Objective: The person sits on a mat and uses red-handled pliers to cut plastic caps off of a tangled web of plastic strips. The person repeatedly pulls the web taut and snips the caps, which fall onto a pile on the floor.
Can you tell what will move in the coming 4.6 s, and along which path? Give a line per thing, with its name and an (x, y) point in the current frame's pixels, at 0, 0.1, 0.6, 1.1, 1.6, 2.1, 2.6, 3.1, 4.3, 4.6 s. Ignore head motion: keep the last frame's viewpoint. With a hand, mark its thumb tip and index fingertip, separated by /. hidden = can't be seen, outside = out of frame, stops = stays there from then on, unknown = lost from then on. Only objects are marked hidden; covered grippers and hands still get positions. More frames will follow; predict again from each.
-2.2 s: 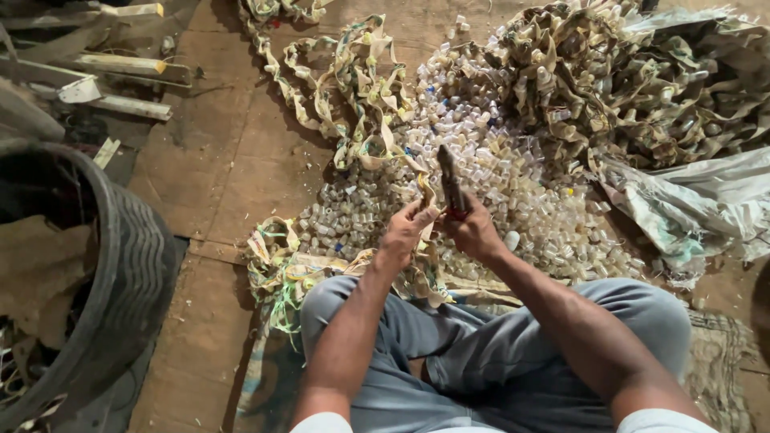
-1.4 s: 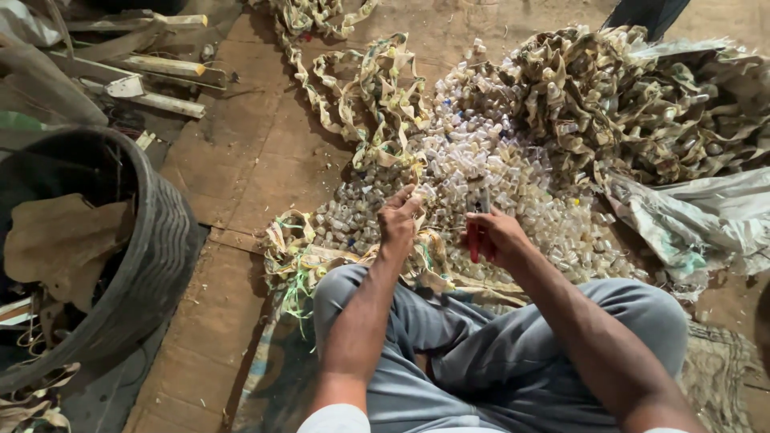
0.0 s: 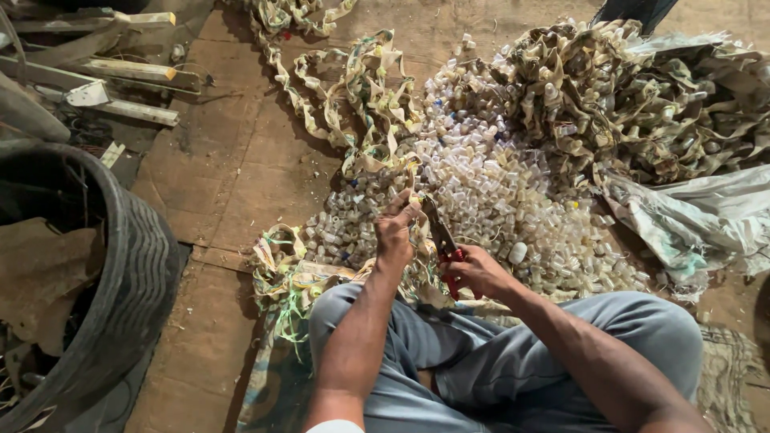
red-handled pliers: (444, 242) (444, 242) (444, 242) (462, 237) (481, 213) (479, 198) (483, 198) (457, 231) (447, 242) (446, 242)
long tangled beige plastic strip with caps: (415, 204) (415, 205) (415, 204) (404, 207) (436, 218) (438, 227) (436, 221) (410, 222) (404, 223) (404, 223)
left hand: (415, 206)/(409, 192) (417, 207)/(411, 193) (417, 208)/(413, 195) (394, 206)/(408, 195) (420, 226)/(441, 217) (422, 218)/(428, 221) (452, 230)/(450, 216) (409, 205)/(408, 201) (404, 204)/(402, 201) (403, 203)/(402, 202)
right hand: (445, 267)/(445, 266) (446, 266)/(445, 265) (443, 262)/(448, 266) (453, 245)/(458, 256) (471, 223)/(464, 221) (463, 222)/(468, 213) (467, 217)/(477, 211) (461, 245)/(455, 242) (461, 272)/(457, 260) (460, 272)/(456, 261)

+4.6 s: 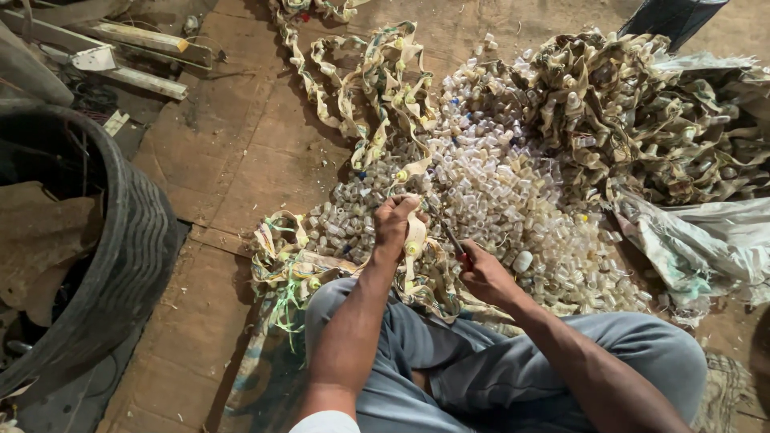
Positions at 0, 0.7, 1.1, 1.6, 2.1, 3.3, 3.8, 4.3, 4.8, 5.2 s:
red-handled pliers: (455, 242) (455, 243) (454, 242) (451, 241) (452, 239) (493, 218) (491, 220) (487, 219) (493, 206) (471, 238)
long tangled beige plastic strip with caps: (414, 219) (415, 222) (415, 218) (419, 207) (418, 205) (457, 220) (434, 208) (452, 215) (450, 216) (417, 205)
left hand: (415, 199)/(414, 197) (420, 205)/(423, 199) (420, 207)/(425, 200) (417, 218)/(421, 204) (422, 211)/(417, 200) (445, 221)/(442, 226) (445, 216)/(443, 212) (461, 237)/(451, 224) (455, 228)/(447, 210) (418, 213)/(408, 203)
right hand: (467, 273)/(463, 262) (467, 275)/(461, 261) (467, 274)/(464, 264) (465, 272)/(462, 263) (449, 259)/(462, 275) (481, 227)/(480, 237) (462, 241)/(482, 231) (467, 236)/(474, 230) (474, 225)/(477, 217) (463, 248)/(467, 254)

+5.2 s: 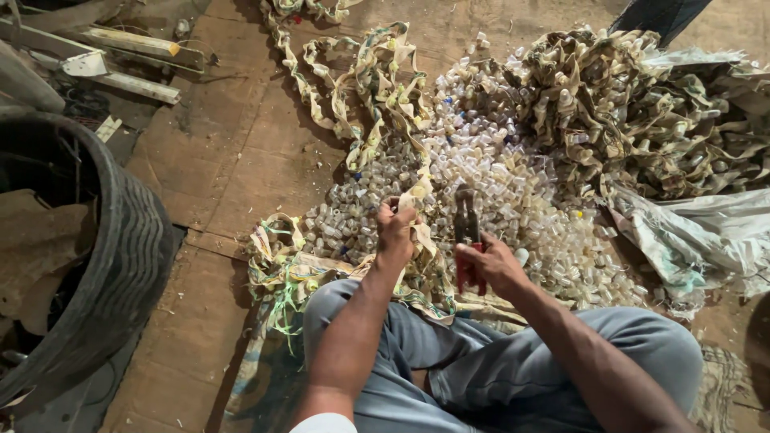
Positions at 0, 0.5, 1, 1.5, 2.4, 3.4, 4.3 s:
red-handled pliers: (467, 237) (462, 242) (448, 246) (449, 243) (456, 242) (477, 224) (505, 202)
long tangled beige plastic strip with caps: (413, 204) (409, 202) (411, 202) (415, 200) (421, 200) (430, 213) (427, 212)
left hand: (414, 213)/(404, 203) (411, 207)/(395, 194) (416, 209)/(400, 196) (419, 210)/(402, 196) (425, 210)/(413, 190) (430, 218)/(426, 211) (429, 208)/(426, 209)
right hand: (459, 247)/(463, 253) (462, 262)/(455, 239) (456, 274)/(443, 234) (450, 270)/(440, 231) (469, 265)/(454, 260) (467, 234)/(460, 226) (479, 219)/(502, 198)

